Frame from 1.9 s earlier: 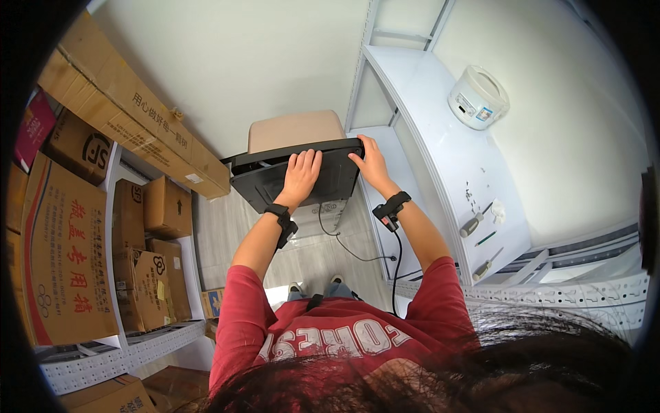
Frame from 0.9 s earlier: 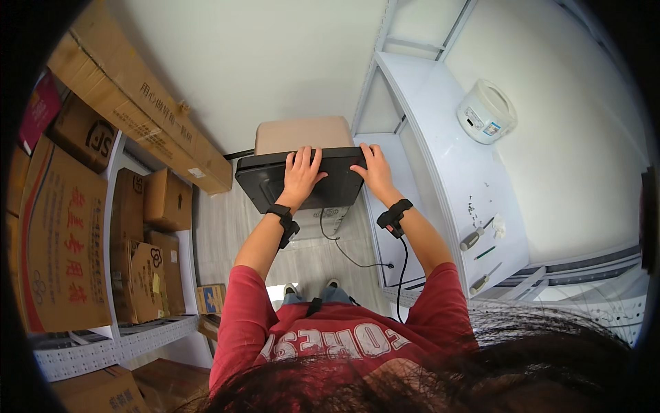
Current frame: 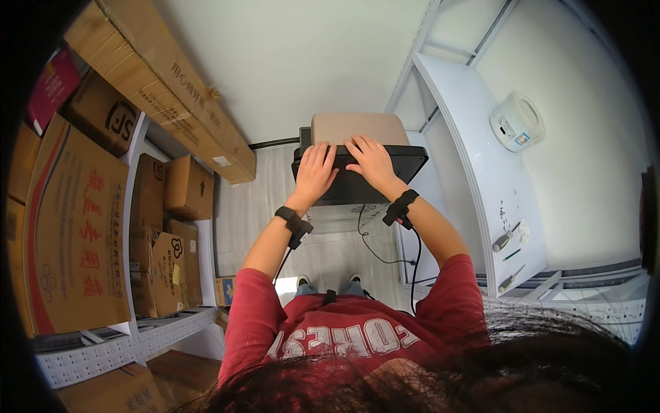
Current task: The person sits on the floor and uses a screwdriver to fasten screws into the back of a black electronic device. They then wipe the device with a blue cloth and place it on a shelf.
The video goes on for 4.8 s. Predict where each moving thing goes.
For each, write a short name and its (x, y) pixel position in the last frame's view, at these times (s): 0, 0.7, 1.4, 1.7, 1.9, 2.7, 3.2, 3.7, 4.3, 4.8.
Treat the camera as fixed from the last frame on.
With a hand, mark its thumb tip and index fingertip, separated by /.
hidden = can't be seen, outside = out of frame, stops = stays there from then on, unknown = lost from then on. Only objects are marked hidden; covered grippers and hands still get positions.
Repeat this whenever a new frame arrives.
left hand: (337, 170)/(332, 144) (317, 172)/(295, 155) (330, 172)/(324, 142) (330, 171)/(322, 142) (330, 171)/(323, 143) (331, 170)/(323, 142) (337, 173)/(330, 145) (334, 175)/(326, 146) (328, 176)/(326, 149) (306, 210)/(300, 207)
right hand: (349, 167)/(348, 141) (353, 169)/(351, 144) (352, 168)/(352, 144) (398, 171)/(408, 147) (406, 167)/(430, 150) (376, 200)/(390, 197) (354, 206)/(356, 203) stops

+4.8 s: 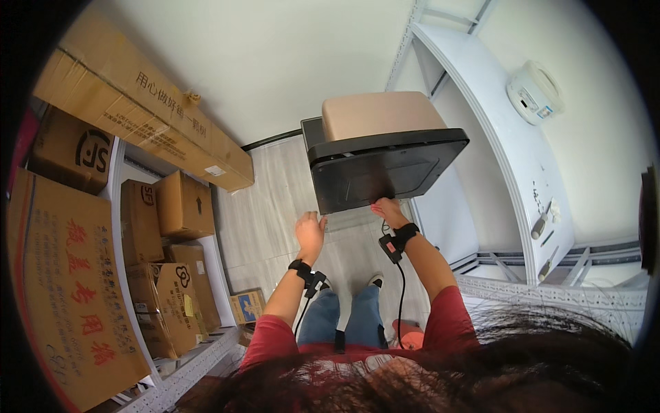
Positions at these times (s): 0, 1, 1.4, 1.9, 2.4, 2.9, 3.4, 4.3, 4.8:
black plastic appliance base panel: (384, 173) (385, 173) (381, 169) (375, 169) (374, 172) (374, 173) (372, 165) (391, 164) (396, 174)
left hand: (325, 218)/(317, 216) (332, 214)/(320, 223) (332, 214)/(321, 223) (333, 213)/(323, 222) (334, 214)/(324, 223) (335, 212)/(325, 225) (333, 212)/(311, 198) (342, 176)/(332, 153) (408, 169)/(413, 136)
right hand: (376, 200)/(374, 201) (380, 208)/(383, 202) (366, 167)/(352, 144) (360, 172)/(357, 159) (361, 180)/(356, 170) (363, 175)/(358, 166) (351, 159)/(350, 148) (421, 161)/(415, 132) (424, 170)/(441, 141)

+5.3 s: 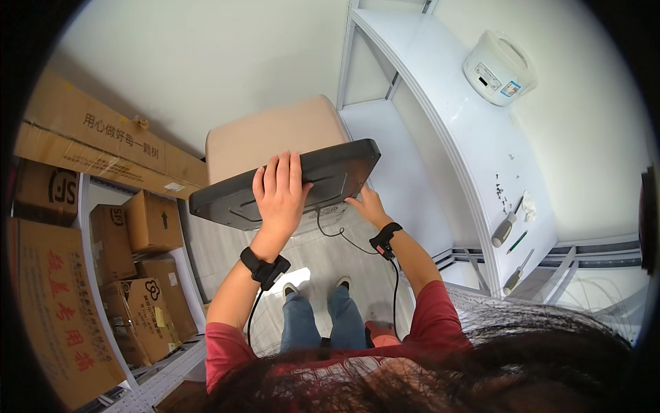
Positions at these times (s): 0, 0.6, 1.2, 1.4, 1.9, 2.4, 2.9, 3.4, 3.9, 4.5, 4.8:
left hand: (305, 184)/(295, 153) (307, 185)/(297, 150) (303, 185)/(301, 156) (302, 185)/(301, 156) (306, 196)/(320, 179) (297, 208)/(321, 190) (308, 216)/(330, 197) (428, 214)/(434, 198) (482, 222)/(491, 220) (493, 190)/(497, 192) (492, 194)/(495, 195)
right hand: (346, 201)/(354, 179) (349, 201)/(356, 176) (349, 201)/(356, 179) (345, 198)/(354, 182) (343, 196)/(354, 177) (348, 201)/(361, 176) (353, 208)/(369, 180) (461, 219)/(471, 211) (492, 219)/(502, 225) (496, 224)/(500, 228) (498, 226)/(501, 231)

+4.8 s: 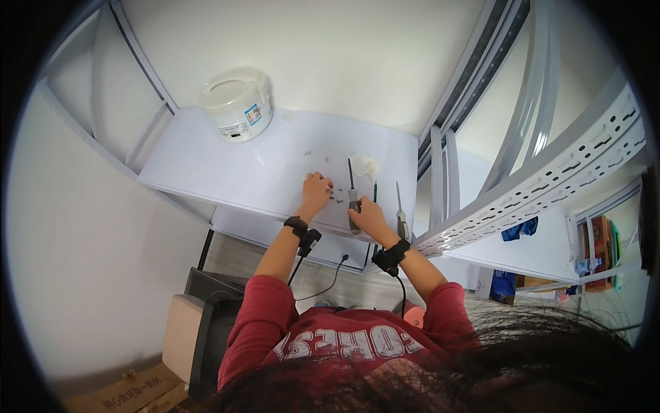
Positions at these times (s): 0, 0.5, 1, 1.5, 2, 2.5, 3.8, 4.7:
large gray-handled screwdriver with black shaft: (353, 195) (353, 195) (337, 213) (347, 243) (304, 309) (262, 379) (235, 408) outside
small screw: hidden (322, 170) (300, 181) (299, 212) (252, 293) (220, 365) hidden hidden
left hand: (327, 190)/(330, 187) (320, 174)/(321, 174) (295, 176)/(300, 177) (296, 208)/(301, 210) (245, 294)/(251, 292) (213, 366)/(213, 365) (203, 376)/(188, 375) (203, 372)/(189, 369)
right hand: (350, 210)/(359, 206) (356, 213)/(363, 206) (350, 231)/(352, 219) (362, 255)/(362, 242) (322, 309)/(315, 297) (282, 371)/(271, 361) (261, 405)/(247, 396) outside/(245, 412)

